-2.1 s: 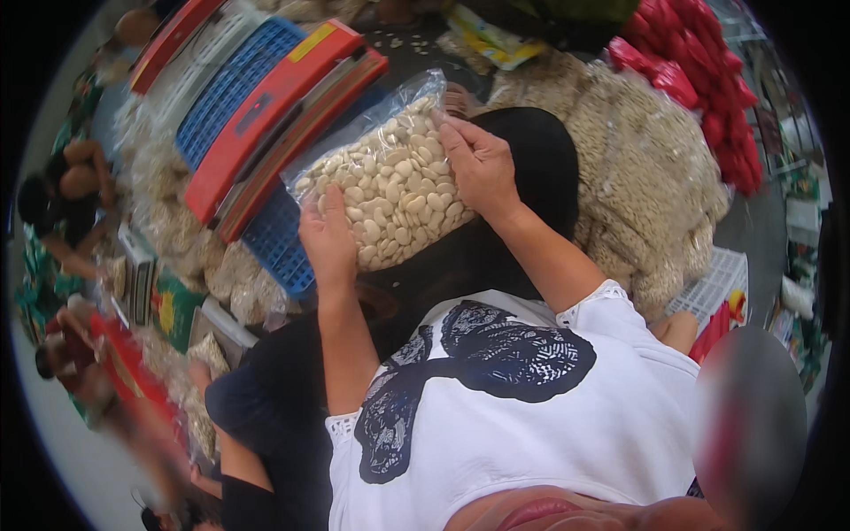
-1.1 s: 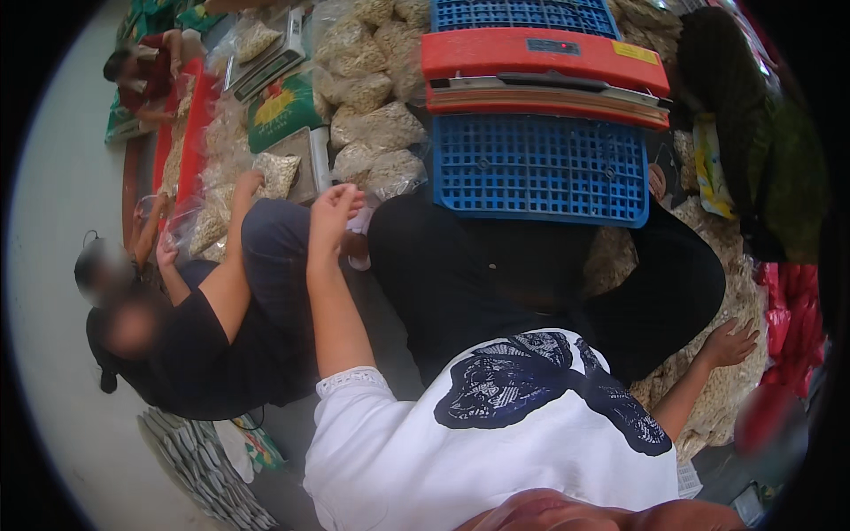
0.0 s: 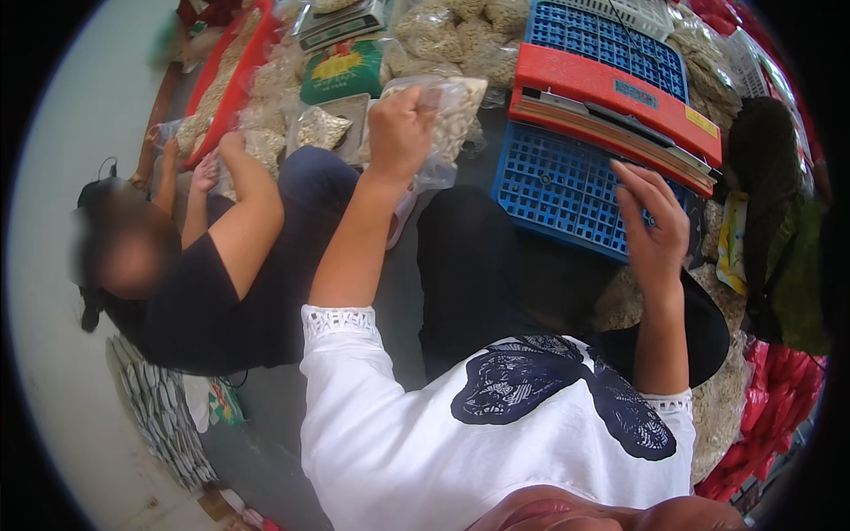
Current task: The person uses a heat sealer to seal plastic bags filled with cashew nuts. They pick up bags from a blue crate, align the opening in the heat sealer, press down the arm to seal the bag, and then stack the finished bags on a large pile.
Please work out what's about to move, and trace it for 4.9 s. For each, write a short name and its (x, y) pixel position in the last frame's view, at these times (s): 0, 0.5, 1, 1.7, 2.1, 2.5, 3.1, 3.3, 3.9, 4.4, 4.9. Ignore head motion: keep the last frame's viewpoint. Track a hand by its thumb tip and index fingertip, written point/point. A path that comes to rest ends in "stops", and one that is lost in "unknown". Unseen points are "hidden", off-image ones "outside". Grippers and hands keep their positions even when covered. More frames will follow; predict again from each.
clear bag of nuts: (438, 119) (592, 208) (592, 203) (603, 203) (594, 197) (592, 195) (584, 196) (581, 194) (588, 191) (597, 192) (597, 204)
heat sealer arm with black handle: (622, 119) (622, 119) (622, 119) (622, 119) (622, 119) (622, 119) (622, 139) (621, 139) (628, 126) stops
left hand: (439, 93)/(432, 98) (556, 167)/(537, 165) (538, 150)/(520, 149) (561, 149)/(568, 150) (552, 112)/(549, 118) (552, 129)/(546, 141) (555, 123)/(557, 139) (550, 126)/(551, 136) (539, 145)/(529, 153) (591, 194)/(567, 165) (581, 172)/(562, 175)
right hand: (620, 193)/(620, 161) (653, 215)/(651, 198) (658, 209)/(655, 206) (677, 223)/(677, 210) (667, 169)/(662, 173) (666, 159)/(664, 174) (628, 167)/(626, 140) (624, 167)/(623, 139) (678, 179)/(684, 165) (608, 209)/(635, 194) (637, 204)/(656, 214)

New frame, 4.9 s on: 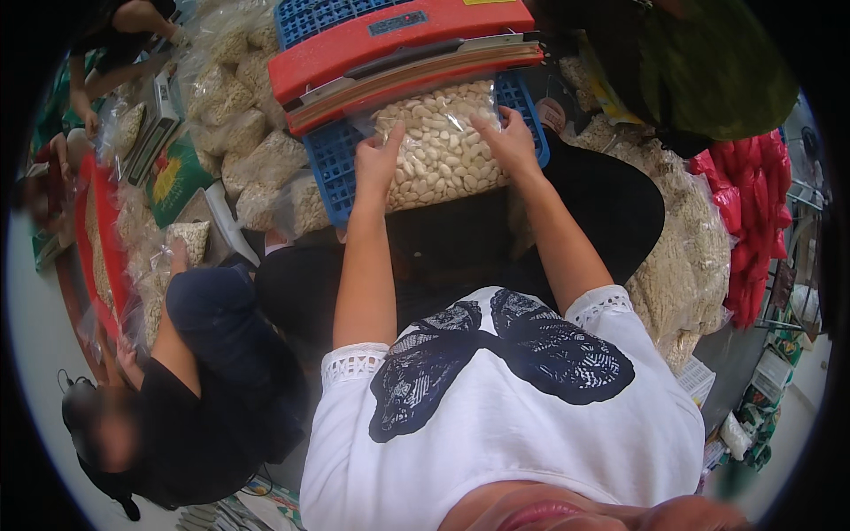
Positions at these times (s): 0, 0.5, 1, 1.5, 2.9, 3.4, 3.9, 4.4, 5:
clear bag of nuts: (438, 143) (622, 195) (673, 255) hidden hidden hidden hidden hidden hidden
clear bag of nuts: (305, 206) (312, 199) (318, 194) (322, 190) (414, 153) (412, 143) (434, 144) (434, 139) (424, 139)
left hand: (399, 130)/(389, 142) (609, 160)/(603, 148) (530, 153)/(528, 129) (315, 198)/(274, 181) (304, 143)/(282, 158) (361, 152)/(347, 125) (334, 119)/(340, 118) (332, 106)/(338, 119) (347, 113)/(356, 118)
right hand: (470, 119)/(503, 111) (681, 214)/(682, 192) (660, 273)/(679, 272) (689, 221)/(699, 206) (483, 121)/(476, 107) (494, 115)/(484, 100) (502, 77)/(494, 82) (471, 60)/(479, 69) (448, 73)/(434, 53)

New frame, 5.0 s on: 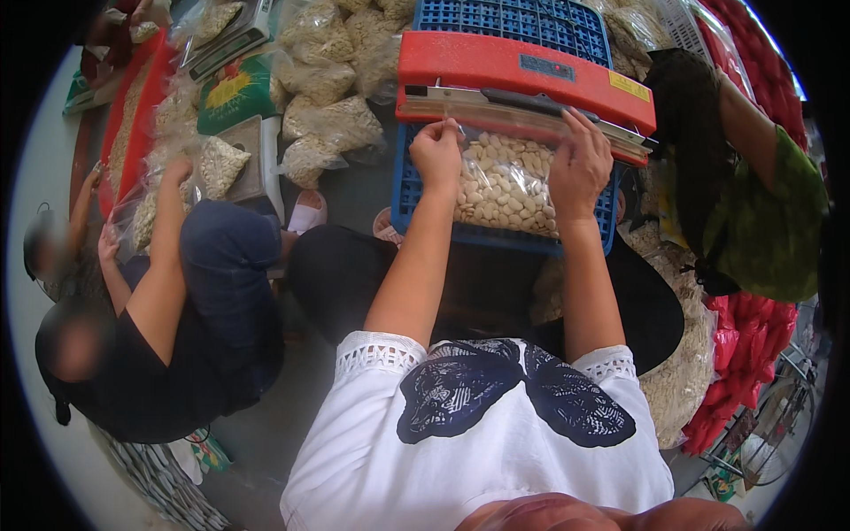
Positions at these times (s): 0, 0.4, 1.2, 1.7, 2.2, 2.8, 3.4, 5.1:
clear bag of nuts: (505, 179) (500, 184) (513, 176) (529, 187) (522, 205) (666, 409) hidden hidden
clear bag of nuts: (220, 165) (220, 165) (220, 165) (220, 165) (220, 165) (220, 165) (220, 165) (472, 173)
left hand: (452, 120)/(457, 129) (454, 120)/(457, 127) (475, 156)/(452, 160) (502, 168)/(474, 167) (503, 182)/(498, 170) (676, 394)/(666, 364) (319, 168)/(310, 167) (382, 130)/(389, 120)
right hand: (569, 138)/(568, 115) (552, 138)/(536, 110) (577, 168)/(574, 175) (577, 184)/(580, 190) (564, 196)/(574, 184) (685, 436)/(687, 438) (684, 356)/(700, 361) (584, 196)/(574, 184)

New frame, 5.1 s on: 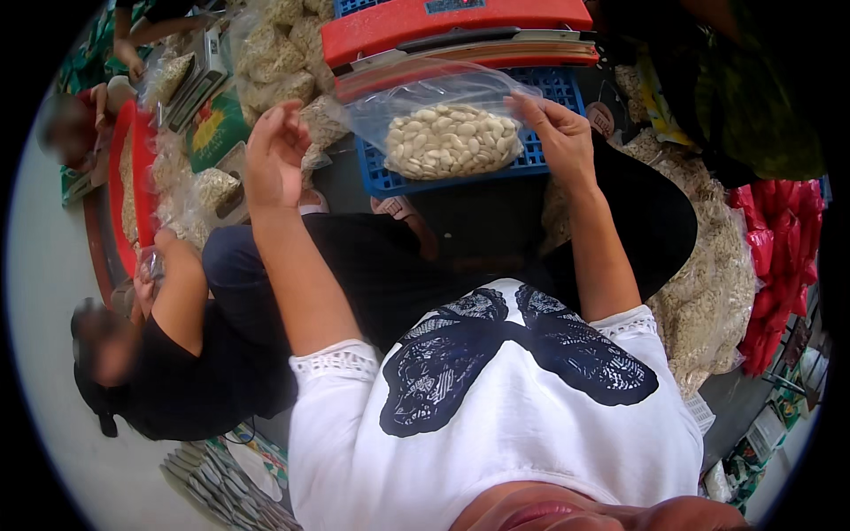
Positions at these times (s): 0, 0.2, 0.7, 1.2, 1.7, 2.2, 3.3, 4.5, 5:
clear bag of nuts: (445, 130) (448, 125) (472, 133) (467, 134) (461, 141) (449, 140) (476, 134) (694, 299) hidden
heat sealer arm with black handle: (458, 37) (458, 37) (458, 37) (458, 37) (460, 54) (460, 54) (463, 40) stops
left hand: (311, 117)/(319, 108) (374, 107)/(383, 94) (384, 78)/(389, 84) (385, 82)/(383, 92) (388, 80)/(391, 89) (385, 90)/(386, 95) (427, 111)/(423, 121) (677, 343)/(676, 328) (265, 147)/(269, 148)
right hand: (524, 105)/(512, 98) (527, 100)/(515, 87) (537, 69)/(534, 72) (524, 49)/(530, 62) (488, 70)/(466, 45) (477, 73)/(466, 48) (531, 100)/(535, 105) (723, 330)/(731, 332) (724, 263)/(734, 257)

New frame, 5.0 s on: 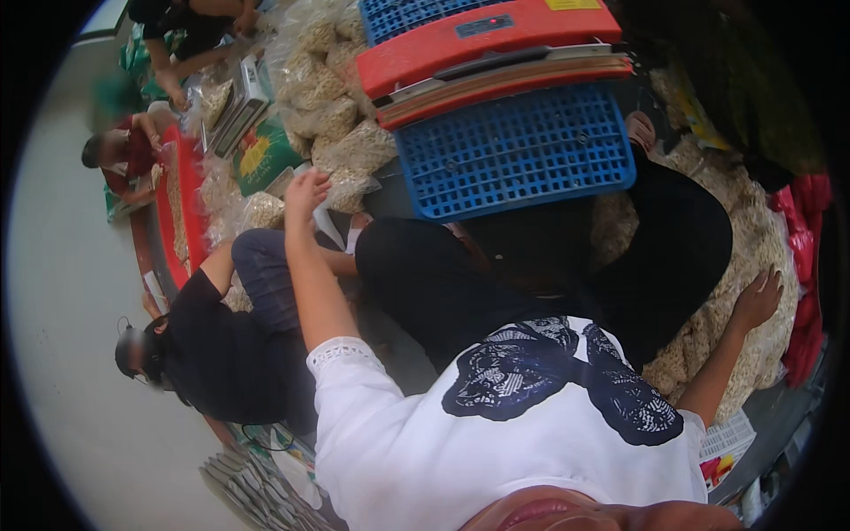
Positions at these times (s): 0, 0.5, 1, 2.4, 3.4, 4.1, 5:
clear bag of nuts: (348, 190) (345, 186) (352, 185) (481, 189) (502, 163) (509, 155) (511, 139)
left hand: (318, 170)/(321, 171) (369, 195)/(347, 167) (347, 158)/(341, 158) (438, 200)/(418, 199) (397, 147)/(410, 136) (417, 132)/(430, 131) (428, 104)/(429, 115)
right hand: (765, 274)/(775, 267) (773, 217)/(772, 204) (774, 228)/(771, 216) (530, 137)/(519, 121) (566, 120)/(569, 112) (583, 113)/(575, 110) (566, 67)/(575, 74)

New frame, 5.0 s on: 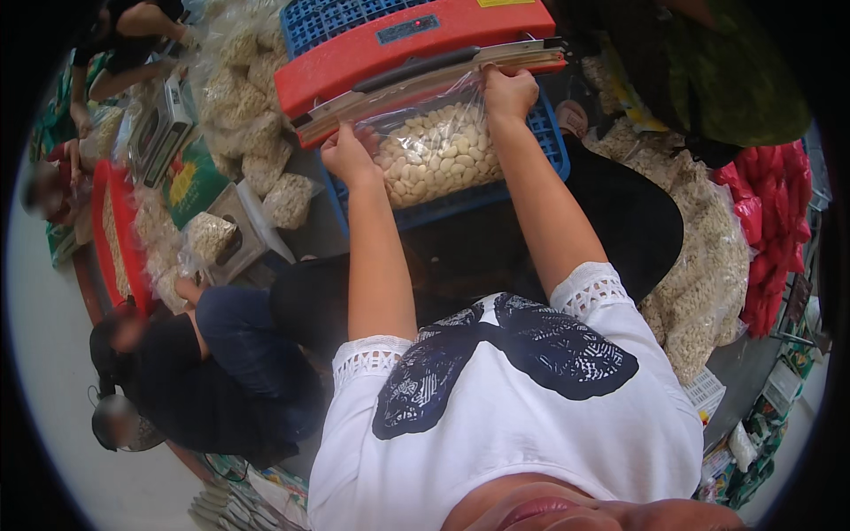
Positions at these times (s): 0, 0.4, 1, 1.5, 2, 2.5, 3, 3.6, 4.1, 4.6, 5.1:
clear bag of nuts: (432, 146) (416, 157) (431, 134) (523, 189) (630, 354) (628, 374) (629, 376) (598, 311) (486, 161) (437, 140) (455, 158)
heat sealer arm with black handle: (417, 69) (407, 68) (418, 42) (411, 41) (432, 53) (438, 59) (439, 66) (412, 49) (420, 54) stops
left hand: (343, 118)/(345, 129) (343, 119)/(345, 125) (433, 107)/(434, 99) (595, 233)/(600, 223) (685, 383)/(685, 375) (685, 393)/(684, 384) (682, 394)/(681, 384) (647, 342)/(644, 327) (299, 120)/(309, 123) (374, 135)/(371, 139) (388, 155)/(395, 144)
right hand: (489, 65)/(499, 71) (434, 88)/(419, 58) (382, 89)/(383, 63) (390, 112)/(395, 77) (401, 165)/(404, 142) (424, 172)/(441, 152) (455, 210)/(464, 181) (427, 183)/(442, 152) (479, 225)/(473, 214) (496, 96)/(497, 96) (529, 131)/(528, 111)

